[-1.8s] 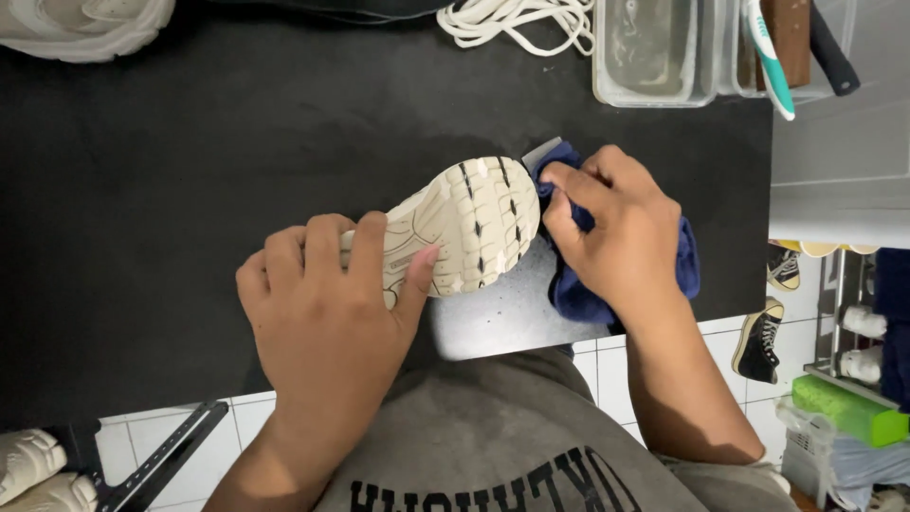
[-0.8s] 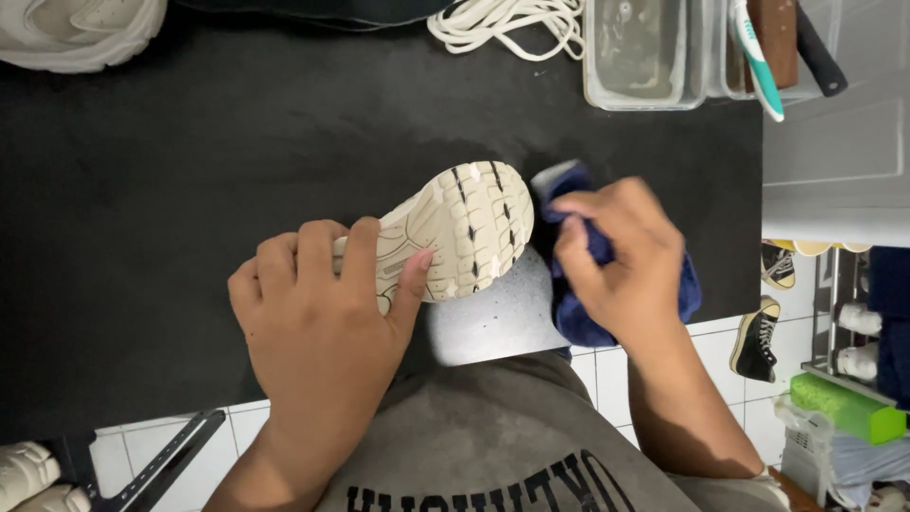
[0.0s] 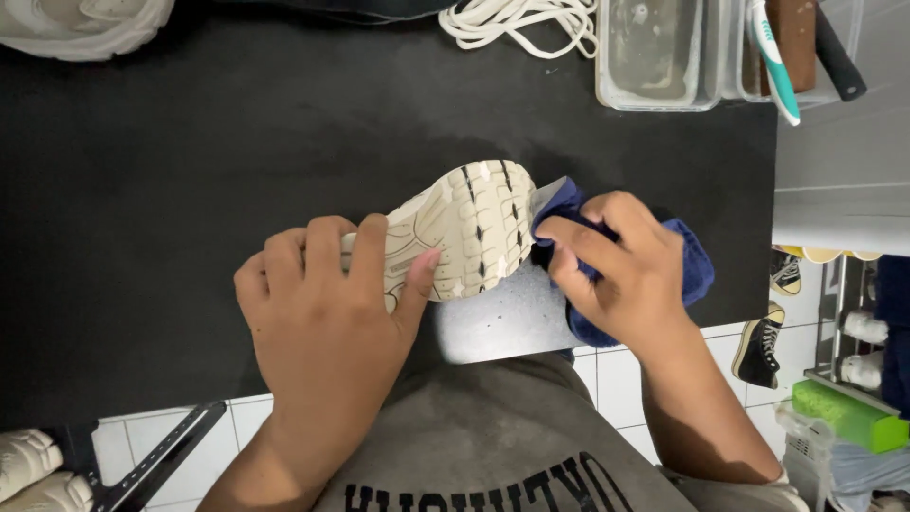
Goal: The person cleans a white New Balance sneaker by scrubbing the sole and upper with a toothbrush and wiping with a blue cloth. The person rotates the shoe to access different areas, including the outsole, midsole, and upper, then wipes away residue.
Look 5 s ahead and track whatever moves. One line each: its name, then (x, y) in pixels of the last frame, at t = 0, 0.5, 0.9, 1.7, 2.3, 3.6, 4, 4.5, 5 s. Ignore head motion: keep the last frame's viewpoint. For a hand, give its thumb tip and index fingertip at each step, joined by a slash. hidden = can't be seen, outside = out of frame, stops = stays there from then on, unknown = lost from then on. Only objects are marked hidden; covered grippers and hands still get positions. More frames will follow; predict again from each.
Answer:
white New Balance sneaker: (417, 245) (418, 241) (414, 241) (415, 244) (412, 250) (394, 259) (396, 259) (417, 247) (435, 245)
blue cloth: (597, 242) (605, 240) (621, 235) (666, 195) (681, 173) stops
white and teal toothbrush: (773, 60) (773, 60) (773, 60) (773, 60) (773, 60) (780, 118) (792, 113) (704, 100) (705, 128)
left hand: (429, 247)/(373, 228) (428, 245)/(373, 228) (427, 250)/(373, 228) (428, 251)/(375, 232) (429, 261)/(373, 233) (383, 337)/(292, 246) (366, 334)/(275, 230) (385, 328)/(306, 248) (377, 293)/(302, 231)
right hand: (567, 229)/(547, 233) (578, 199)/(563, 198) (598, 207)/(595, 185) (625, 243)/(663, 193) (708, 179)/(746, 139) (814, 165)/(803, 199) (823, 174)/(803, 178) (733, 138)/(726, 110) (735, 163)/(737, 160)

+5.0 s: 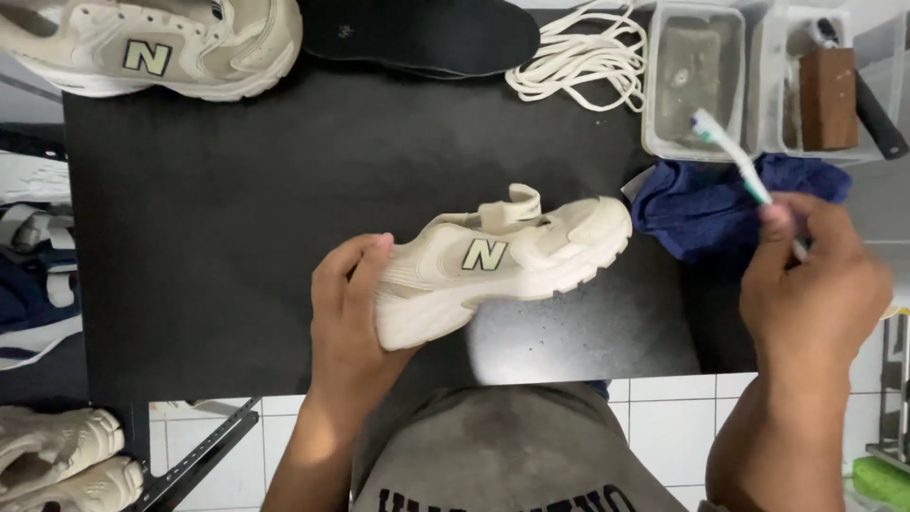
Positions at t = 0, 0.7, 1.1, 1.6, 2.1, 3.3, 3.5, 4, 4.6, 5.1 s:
white New Balance sneaker: (493, 263) (474, 254) (479, 249) (480, 250) (482, 248) (484, 252) (476, 248) (480, 247) (480, 243) (473, 244)
white and teal toothbrush: (748, 174) (752, 203) (637, 244) (636, 237) (608, 272) (481, 367) (481, 371) (445, 373) (609, 249) (629, 205)
left hand: (438, 304)/(383, 243) (448, 336)/(379, 272) (449, 324)/(385, 263) (450, 326)/(386, 263) (451, 328)/(387, 262) (471, 426)/(393, 271) (466, 422)/(388, 264) (465, 427)/(389, 265) (447, 322)/(395, 259) (437, 318)/(392, 254)
right hand: (778, 207)/(780, 204) (784, 242)/(775, 234) (654, 277)/(644, 256) (653, 265)/(643, 245) (633, 291)/(622, 257) (504, 367)/(498, 346) (515, 382)/(499, 356) (512, 378)/(471, 356) (629, 275)/(628, 244) (646, 237)/(630, 231)

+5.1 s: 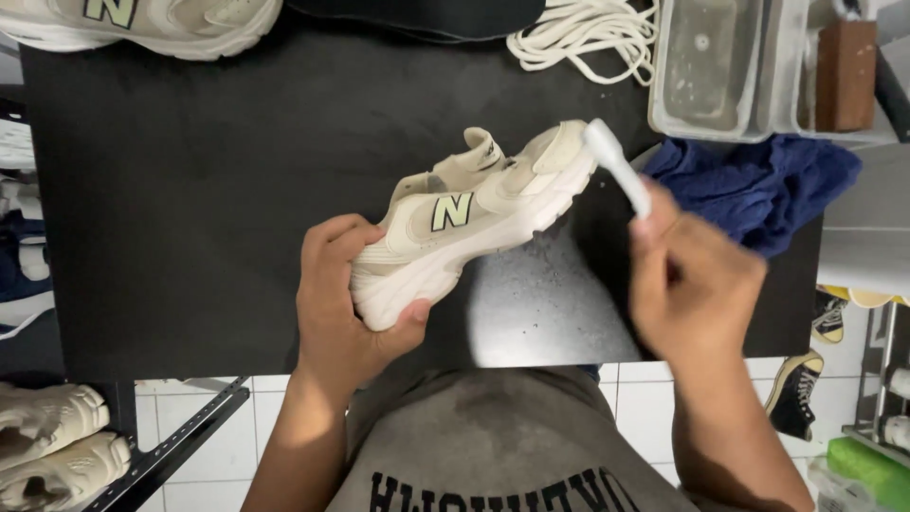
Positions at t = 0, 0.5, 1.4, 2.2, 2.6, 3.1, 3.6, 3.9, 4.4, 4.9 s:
white New Balance sneaker: (464, 223) (471, 225) (474, 221) (465, 218) (457, 215) (455, 215) (475, 228) stops
white and teal toothbrush: (630, 185) (600, 250) (513, 274) (481, 322) (517, 266) (569, 237) (637, 186) (629, 222) (647, 201) (647, 230)
left hand: (425, 300)/(378, 232) (432, 305)/(379, 239) (447, 401)/(382, 240) (441, 392)/(375, 236) (425, 361)/(374, 237) (408, 313)/(373, 237) (428, 310)/(384, 244) stops
right hand: (646, 219)/(628, 213) (622, 273)/(610, 277) (538, 299)/(525, 272) (498, 338)/(506, 352) (540, 292)/(524, 271) (587, 264)/(589, 231) (657, 220)/(641, 200) (647, 246)/(637, 239) (657, 225)/(646, 209) (660, 246)/(646, 233)

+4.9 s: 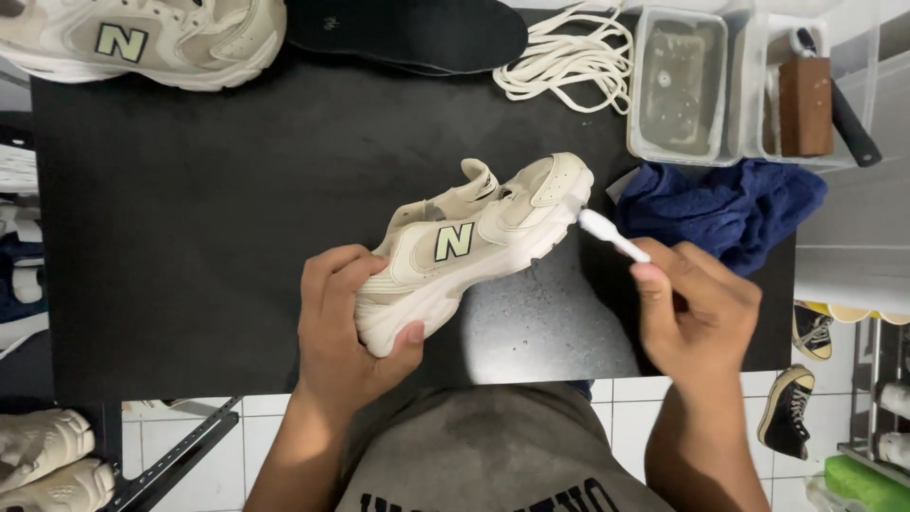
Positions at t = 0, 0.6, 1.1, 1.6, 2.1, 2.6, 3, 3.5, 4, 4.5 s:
white and teal toothbrush: (627, 247) (636, 226) (576, 269) (638, 219) (617, 249) (484, 333) (433, 365) (490, 333) (570, 269) (613, 227)
left hand: (416, 320)/(381, 264) (420, 319)/(381, 261) (420, 318)/(380, 259) (421, 323)/(382, 267) (422, 323)/(382, 265) (456, 412)/(383, 274) (457, 428)/(375, 275) (448, 416)/(371, 268) (425, 330)/(376, 265) (429, 325)/(380, 269)
right hand: (640, 262)/(626, 250) (643, 238)/(631, 231) (589, 281)/(583, 270) (653, 238)/(636, 226) (630, 270)/(627, 266) (511, 349)/(490, 342) (478, 368)/(451, 353) (510, 349)/(494, 324) (578, 287)/(574, 267) (623, 247)/(615, 241)

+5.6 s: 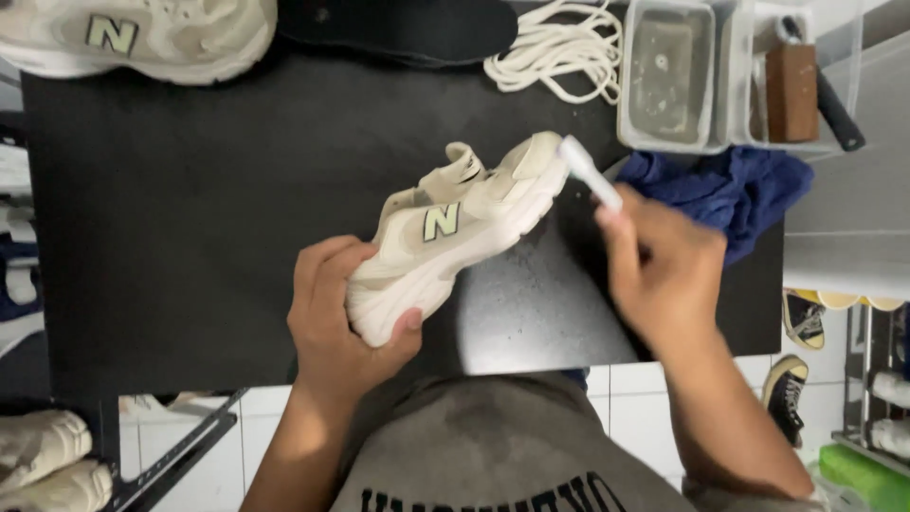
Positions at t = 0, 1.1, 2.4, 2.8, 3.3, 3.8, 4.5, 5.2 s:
blue cloth: (721, 193) (721, 193) (721, 193) (721, 193) (721, 193) (721, 193) (658, 232) (538, 273)
white and teal toothbrush: (601, 188) (593, 186) (469, 329) (431, 363) (521, 273) (803, 142) (778, 112) (778, 112)
left hand: (415, 308)/(372, 253) (417, 307)/(375, 256) (452, 397)/(375, 255) (446, 412)/(374, 257) (418, 318)/(374, 250) (416, 311)/(368, 249) (414, 310)/(370, 250) (408, 303)/(372, 250)
right hand: (610, 212)/(603, 201) (603, 228)/(588, 200) (495, 354)/(467, 328) (462, 382)/(437, 358) (537, 301)/(527, 283) (819, 173)/(828, 158) (639, 254)/(652, 219) (474, 332)/(460, 263)

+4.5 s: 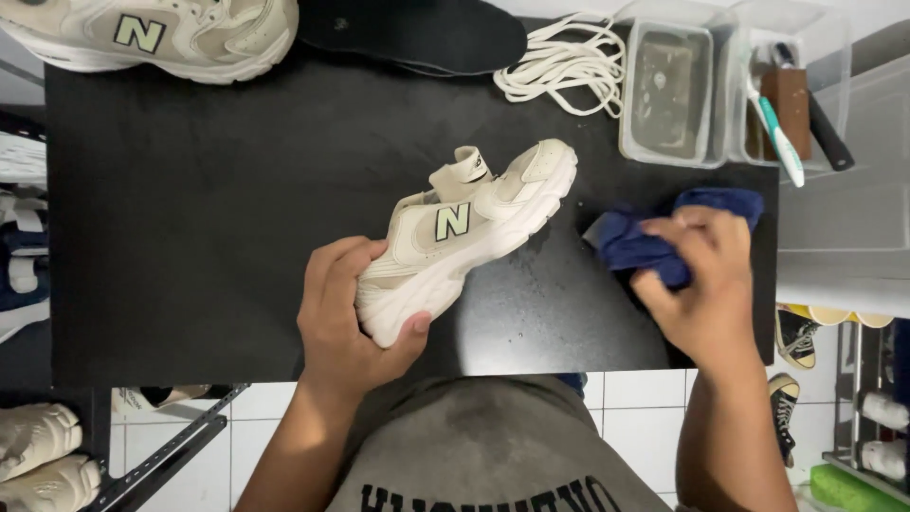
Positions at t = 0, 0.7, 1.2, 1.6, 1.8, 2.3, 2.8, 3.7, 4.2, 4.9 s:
white New Balance sneaker: (462, 232) (461, 232) (468, 239) (474, 247) (483, 249) (467, 232) (463, 227) (474, 239) (469, 234) (480, 243)
blue cloth: (657, 242) (541, 277) (557, 246) (448, 341) (463, 340) (574, 255) (533, 263) (631, 196) (515, 299) (519, 292)
left hand: (423, 307)/(381, 248) (417, 300)/(383, 248) (452, 403)/(386, 257) (399, 313)/(393, 258) (412, 309)/(401, 263) (456, 361)/(390, 253) (447, 359)/(390, 255) (445, 321)/(394, 258) (447, 403)/(387, 256) (464, 346)/(402, 264)
right hand: (639, 261)/(652, 227) (478, 333)/(467, 264) (535, 286)/(523, 218) (425, 393)/(379, 348) (443, 393)/(396, 359) (540, 287)/(533, 226) (500, 288)/(476, 263) (634, 189)/(624, 169) (460, 326)/(467, 273) (488, 331)/(463, 297)

